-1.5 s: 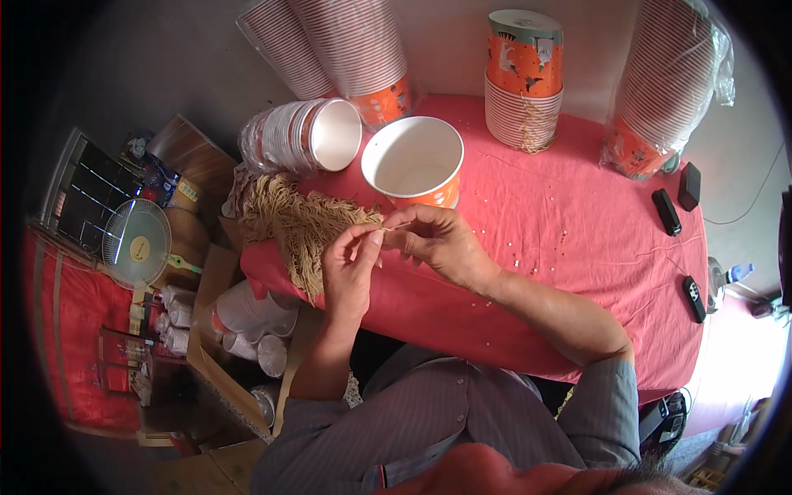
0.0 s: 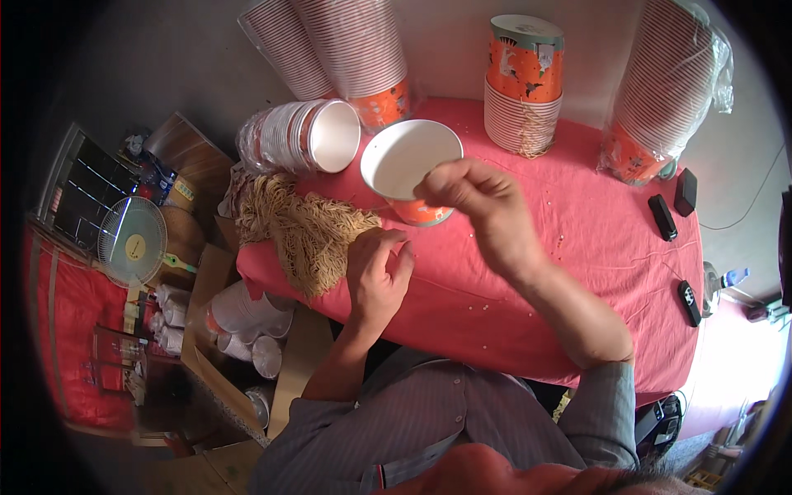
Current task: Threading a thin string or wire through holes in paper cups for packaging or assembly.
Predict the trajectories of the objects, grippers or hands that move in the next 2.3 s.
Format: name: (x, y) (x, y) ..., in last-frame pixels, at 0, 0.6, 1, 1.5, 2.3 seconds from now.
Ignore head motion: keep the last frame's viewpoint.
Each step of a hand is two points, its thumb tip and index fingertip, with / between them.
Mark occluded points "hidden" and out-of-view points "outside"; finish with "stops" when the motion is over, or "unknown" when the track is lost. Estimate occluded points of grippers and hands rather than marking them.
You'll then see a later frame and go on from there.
orange paper bucket cup: (412, 172) (412, 172) (418, 171) (435, 195) (425, 195)
thin tan string: (402, 213) (496, 170) (487, 136) (441, 158) (431, 179)
left hand: (406, 248)/(403, 237) (394, 241)/(389, 229) (426, 206)/(421, 188) (408, 217)/(411, 206) (419, 203)/(421, 185)
right hand: (442, 178)/(429, 181) (534, 133)/(523, 129) (499, 145)/(500, 143) (454, 157)/(453, 154) (435, 186)/(439, 187)

